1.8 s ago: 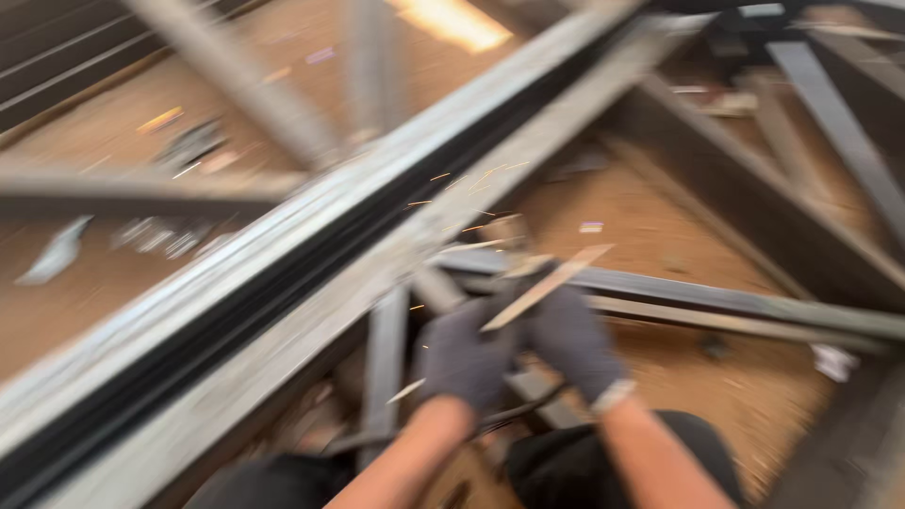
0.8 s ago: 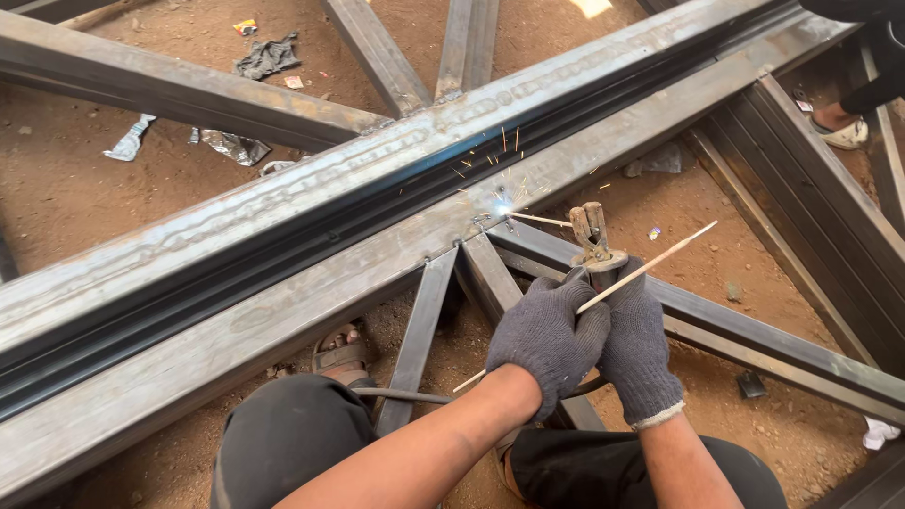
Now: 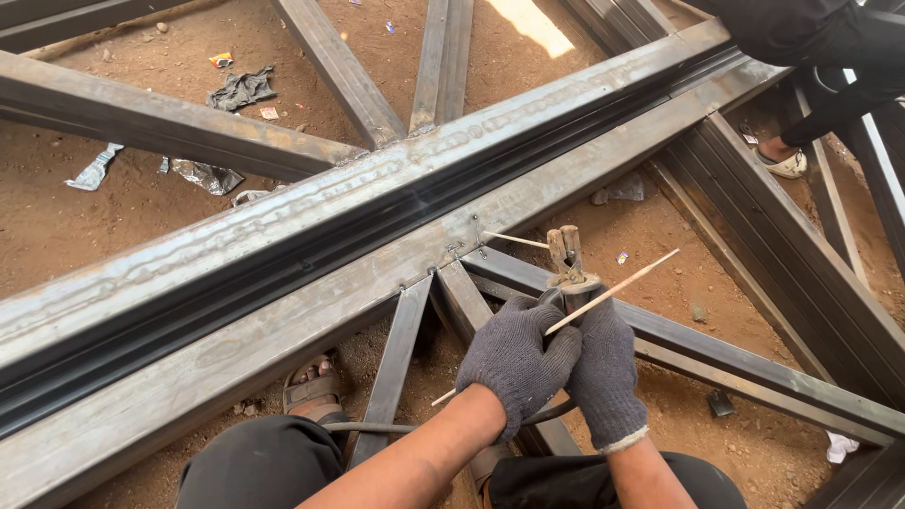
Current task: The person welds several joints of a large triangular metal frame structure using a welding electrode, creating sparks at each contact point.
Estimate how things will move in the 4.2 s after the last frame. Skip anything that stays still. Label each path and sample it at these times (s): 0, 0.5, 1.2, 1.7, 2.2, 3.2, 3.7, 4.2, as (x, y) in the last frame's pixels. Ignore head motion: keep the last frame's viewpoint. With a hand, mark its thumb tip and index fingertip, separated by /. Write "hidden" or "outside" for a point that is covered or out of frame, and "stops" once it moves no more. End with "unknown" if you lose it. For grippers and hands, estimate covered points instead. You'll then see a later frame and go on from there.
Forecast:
left hand: (579, 335)/(567, 333) (568, 341)/(563, 333) (565, 341)/(555, 332) (567, 346)/(556, 340) (569, 346)/(557, 340) (562, 344)/(555, 333) (571, 341)/(573, 305) (581, 346)/(565, 338)
right hand: (559, 308)/(574, 294) (550, 321)/(570, 287) (544, 314)/(581, 279) (551, 314)/(571, 293) (546, 319)/(586, 279) (537, 319)/(567, 280) (578, 292)/(575, 276) (551, 307)/(577, 286)

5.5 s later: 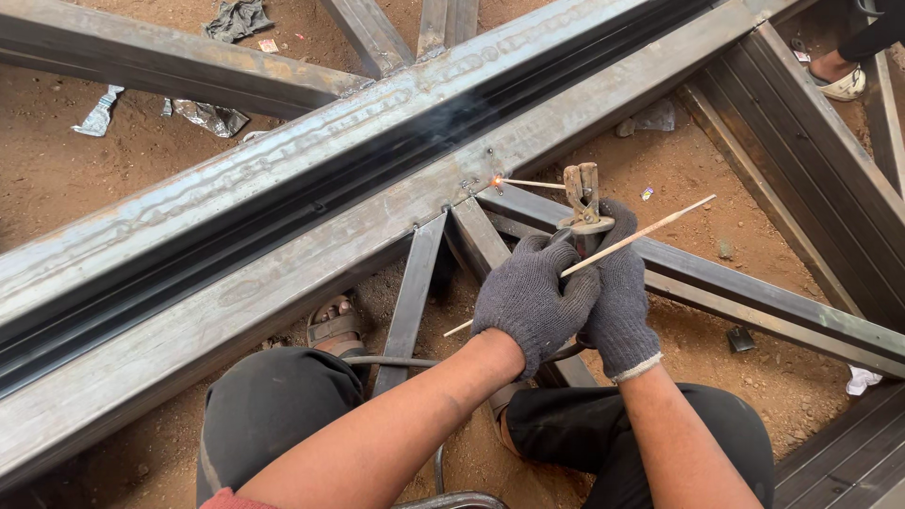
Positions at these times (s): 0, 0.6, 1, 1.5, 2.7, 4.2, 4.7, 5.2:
left hand: (596, 278)/(585, 257) (594, 270)/(596, 243) (597, 275)/(586, 259) (595, 272)/(583, 257) (595, 272)/(584, 259) (591, 271)/(584, 255) (591, 269)/(576, 261) (581, 263)/(583, 238)
right hand: (571, 244)/(599, 211) (569, 237)/(589, 219) (578, 230)/(595, 212) (562, 249)/(591, 218) (570, 234)/(588, 218) (565, 241)/(593, 210) (563, 237)/(585, 214) (566, 241)/(580, 216)

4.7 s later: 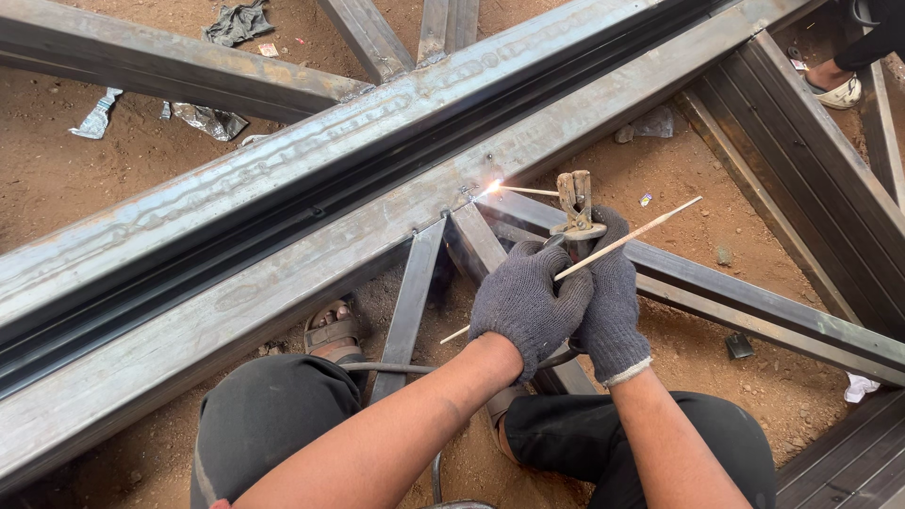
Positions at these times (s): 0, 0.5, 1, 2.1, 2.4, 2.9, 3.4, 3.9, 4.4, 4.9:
left hand: (591, 275)/(576, 267) (582, 269)/(583, 244) (593, 277)/(579, 266) (593, 274)/(585, 258) (590, 276)/(580, 259) (588, 276)/(575, 258) (589, 274)/(580, 256) (586, 275)/(577, 255) (587, 272)/(574, 256) (588, 270)/(577, 248)
right hand: (563, 243)/(585, 220) (565, 246)/(579, 222) (576, 235)/(584, 219) (576, 235)/(591, 214) (573, 236)/(583, 218) (551, 254)/(577, 223) (552, 253)/(587, 219) (551, 253)/(580, 221) (553, 258)/(581, 226) (557, 248)/(587, 214)

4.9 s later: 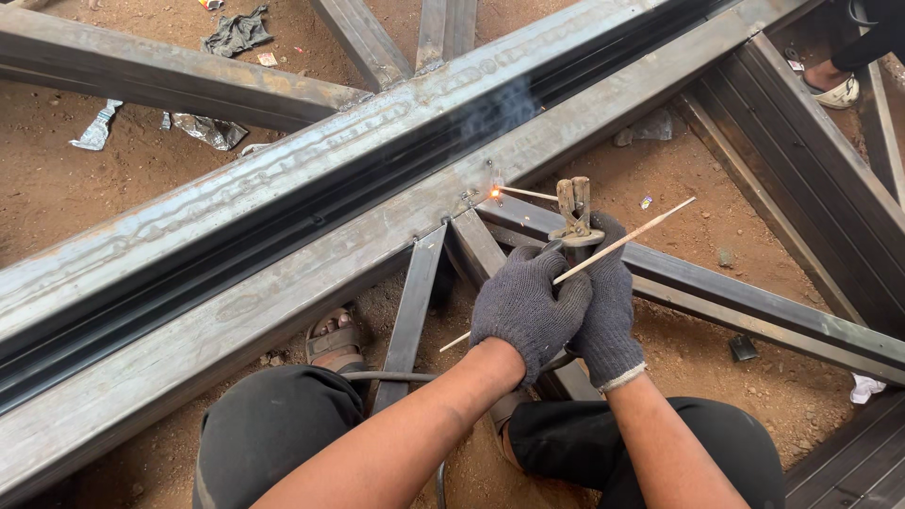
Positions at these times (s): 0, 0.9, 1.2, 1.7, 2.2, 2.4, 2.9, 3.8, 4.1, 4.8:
right hand: (558, 254)/(587, 219) (552, 256)/(576, 226) (565, 247)/(588, 223) (556, 253)/(580, 225) (551, 263)/(572, 232) (557, 253)/(575, 227) (555, 255)/(580, 223) (579, 239)/(582, 225) (555, 254)/(575, 228) (556, 252)/(572, 233)

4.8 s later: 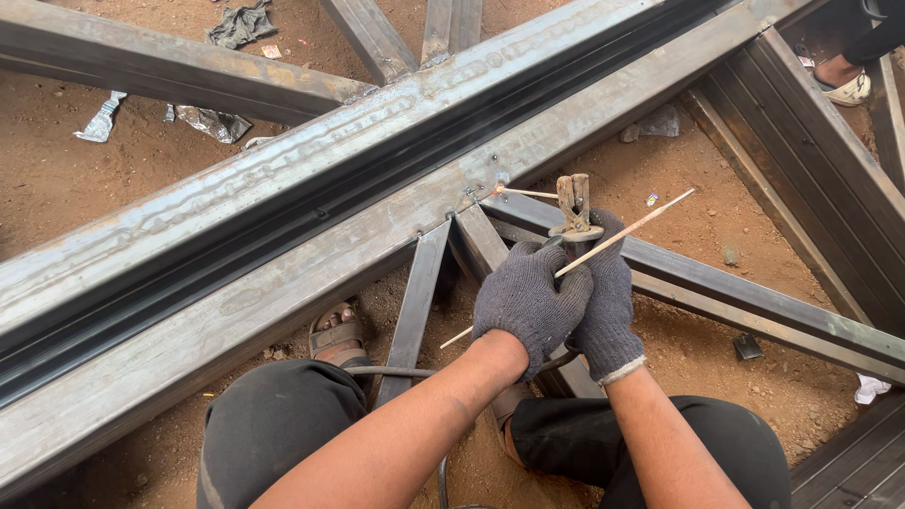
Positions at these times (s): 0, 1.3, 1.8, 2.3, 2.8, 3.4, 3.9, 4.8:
left hand: (589, 272)/(574, 262) (590, 269)/(575, 258) (589, 267)/(573, 262) (595, 269)/(578, 259) (591, 267)/(576, 259) (581, 268)/(588, 248) (587, 268)/(575, 250) (593, 272)/(581, 253)
right hand: (561, 249)/(577, 230) (562, 247)/(580, 225) (558, 251)/(576, 227) (564, 245)/(579, 223) (562, 247)/(580, 227) (578, 240)/(573, 224) (558, 248)/(576, 224) (571, 238)/(586, 222)

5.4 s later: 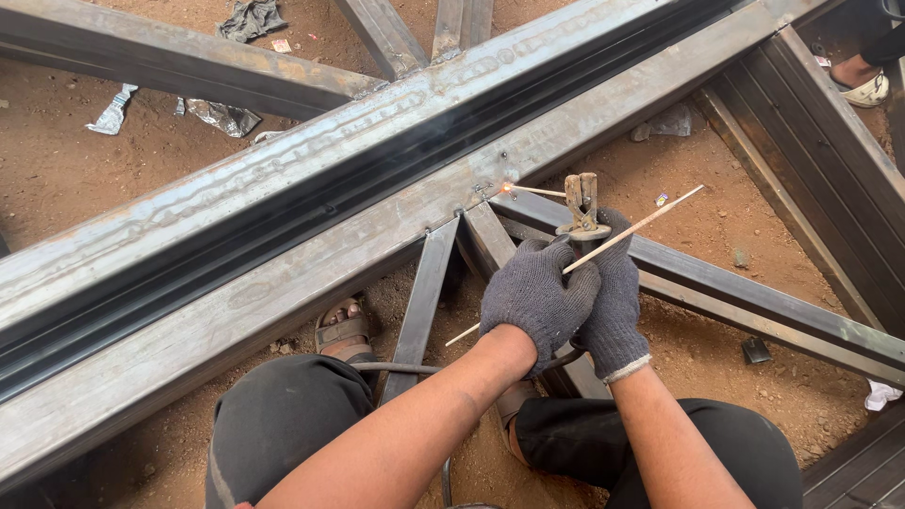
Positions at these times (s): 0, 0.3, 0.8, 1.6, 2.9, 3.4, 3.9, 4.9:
right hand: (570, 244)/(589, 224) (569, 245)/(589, 225) (583, 231)/(592, 218) (565, 247)/(587, 223) (568, 243)/(588, 222) (589, 231)/(589, 218) (566, 244)/(588, 222) (565, 244)/(587, 217)

